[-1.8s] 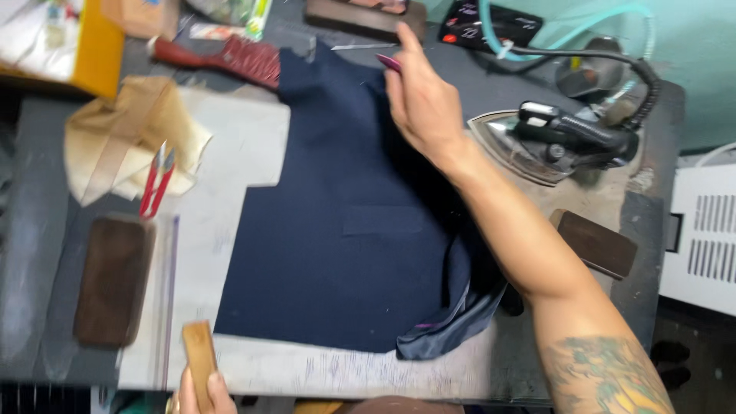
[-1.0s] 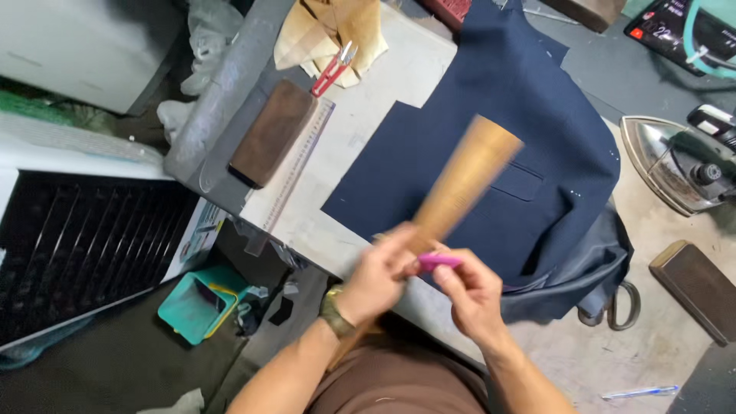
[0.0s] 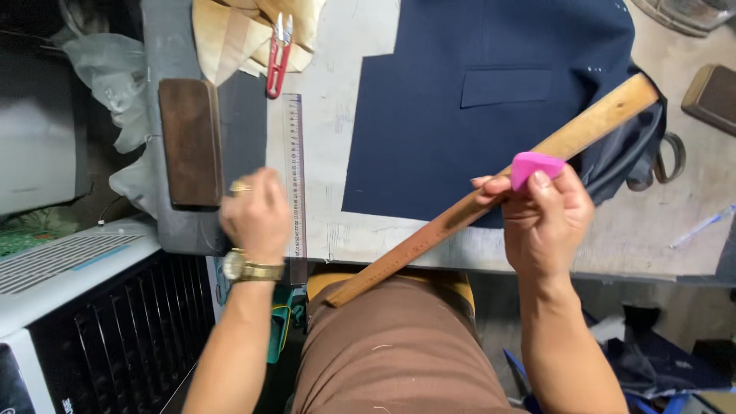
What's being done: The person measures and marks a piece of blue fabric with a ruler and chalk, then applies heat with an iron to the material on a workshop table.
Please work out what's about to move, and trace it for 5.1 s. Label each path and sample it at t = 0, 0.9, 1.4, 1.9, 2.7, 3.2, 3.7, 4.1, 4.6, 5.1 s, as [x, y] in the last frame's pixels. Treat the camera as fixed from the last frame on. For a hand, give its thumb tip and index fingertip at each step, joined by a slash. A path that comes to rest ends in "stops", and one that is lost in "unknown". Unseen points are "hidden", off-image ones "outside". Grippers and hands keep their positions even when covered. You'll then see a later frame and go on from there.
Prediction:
wooden ruler: [497, 190] [386, 146] [361, 206] [400, 211] [376, 207] [377, 207] [383, 205] [380, 209] stops
pink tailor's chalk: [535, 169] [548, 162] [539, 256] [500, 257] [465, 253] [472, 250] [486, 244] [477, 249] [481, 242] [481, 242]
clear plastic ruler: [294, 184] [294, 184] [294, 184] [294, 184] [221, 163] [258, 172] [258, 172] [247, 162] [234, 150] [220, 160]
brown wooden block: [190, 143] [190, 143] [190, 143] [190, 143] [193, 138] [314, 149] [314, 149] [314, 149] [221, 122] [202, 124]
left hand: [277, 181]/[268, 171] [421, 217]/[403, 227] [390, 207]/[387, 212] [273, 211]/[277, 214] [228, 208]/[216, 188] [391, 227]/[391, 206] [389, 231]/[384, 207] [360, 225]/[357, 207] [228, 180]/[236, 160] [212, 176]/[226, 156]
right hand: [541, 177]/[531, 169] [558, 172]/[531, 151] [539, 257]/[535, 249] [496, 262]/[497, 254] [459, 255]/[465, 250] [468, 249]/[473, 245] [481, 244]/[484, 240] [471, 250]/[470, 245] [478, 244]/[481, 243] [480, 244]/[482, 241]

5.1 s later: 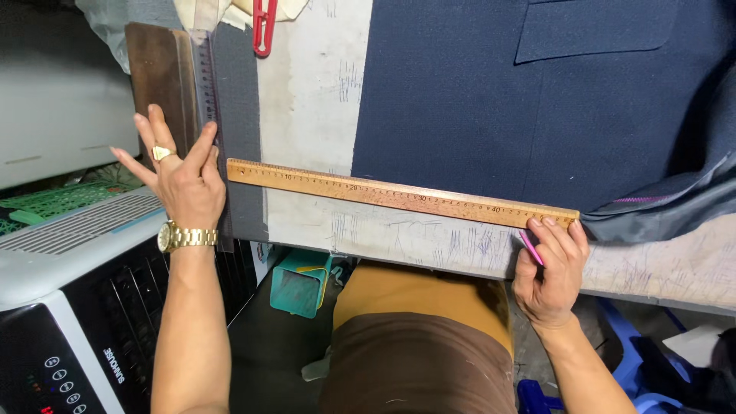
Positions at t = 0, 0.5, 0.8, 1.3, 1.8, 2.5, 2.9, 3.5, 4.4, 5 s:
brown wooden block: [161, 94] [208, 118] stops
left hand: [210, 149]/[222, 127] [283, 176]/[278, 160] [417, 235]/[416, 211] [419, 231]/[417, 206] stops

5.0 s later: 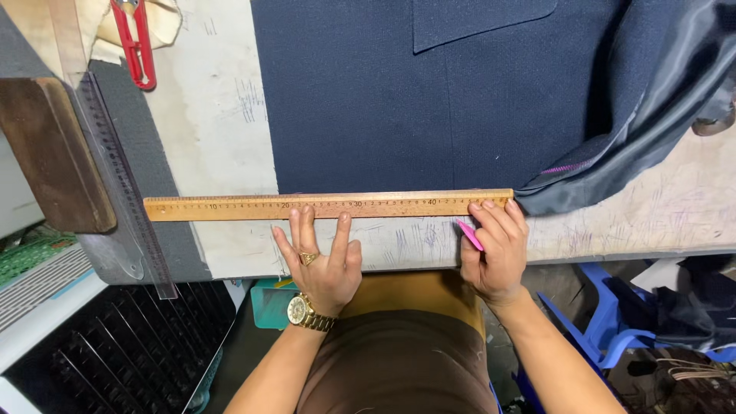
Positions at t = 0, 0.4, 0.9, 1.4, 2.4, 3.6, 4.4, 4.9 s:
wooden ruler: [330, 206] [331, 204] [331, 205] [327, 203] [318, 222] [269, 224] [269, 214] [272, 218]
pink tailor's chalk: [470, 236] [471, 235] [472, 235] [473, 235] [478, 237] [313, 217] [258, 200] [281, 200]
left hand: [354, 238]/[349, 214] [355, 239]/[350, 213] [355, 239]/[351, 213] [358, 237]/[353, 212] [381, 228]/[365, 206] [365, 241]/[346, 208] [372, 243]/[366, 231] [368, 244]/[363, 233]
right hand: [461, 235]/[470, 232] [462, 235]/[471, 231] [461, 235]/[472, 232] [465, 234]/[474, 232] [473, 239]/[477, 229] [325, 218]/[308, 206] [273, 203]/[261, 185] [299, 202]/[286, 188]

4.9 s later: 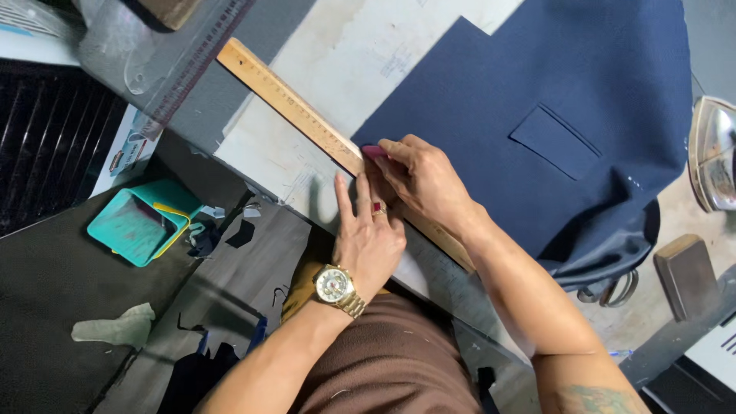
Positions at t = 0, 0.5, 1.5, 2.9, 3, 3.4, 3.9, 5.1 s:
wooden ruler: [348, 156] [350, 157] [365, 165] [287, 143] [297, 113] [326, 61] [255, 125] [255, 125]
pink tailor's chalk: [373, 151] [449, 219] [523, 272] [547, 341] stops
left hand: [392, 230]/[389, 220] [395, 226]/[406, 202] [408, 226]/[413, 198] [290, 241]/[273, 226] [284, 213]/[269, 196] [289, 126]/[289, 100] [379, 137]/[394, 124] outside
right hand: [380, 163]/[376, 145] [454, 229]/[449, 216] [528, 285]/[522, 280] [466, 294]/[474, 286] [464, 290]/[479, 281] [449, 287]/[463, 277] [442, 269]/[457, 266] [479, 260]/[487, 254]

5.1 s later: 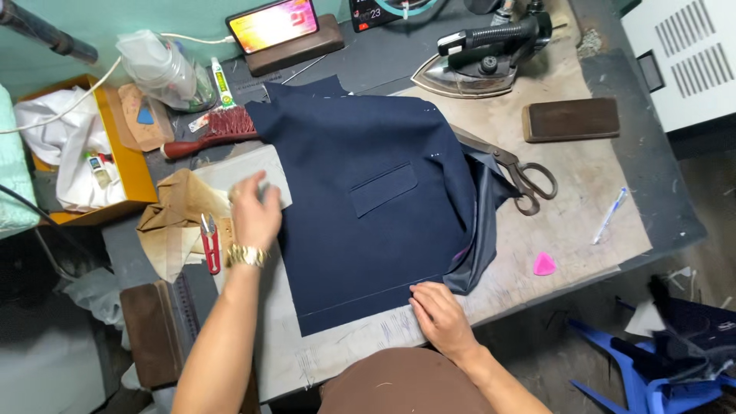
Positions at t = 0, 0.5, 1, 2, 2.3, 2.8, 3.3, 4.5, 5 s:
navy blue jacket panel: [374, 193] [377, 202] [200, 231] [339, 243] [347, 279] [345, 257] [335, 251] stops
large metal tailor's scissors: [508, 163] [508, 163] [508, 163] [508, 163] [510, 158] [537, 142] stops
left hand: [273, 190]/[267, 175] [313, 280]/[311, 256] outside [336, 288]/[335, 279] [374, 338]/[360, 331] [382, 208]/[370, 182] [391, 194]/[380, 168] [411, 219]/[418, 199] [395, 173]/[396, 156]
right hand: [413, 298]/[412, 291] [420, 296]/[423, 263] [355, 377]/[349, 358] [429, 284]/[415, 282] [502, 183]/[501, 168] [478, 180]/[475, 168] [495, 66]/[497, 46] [421, 282]/[415, 265] [455, 266]/[466, 239]

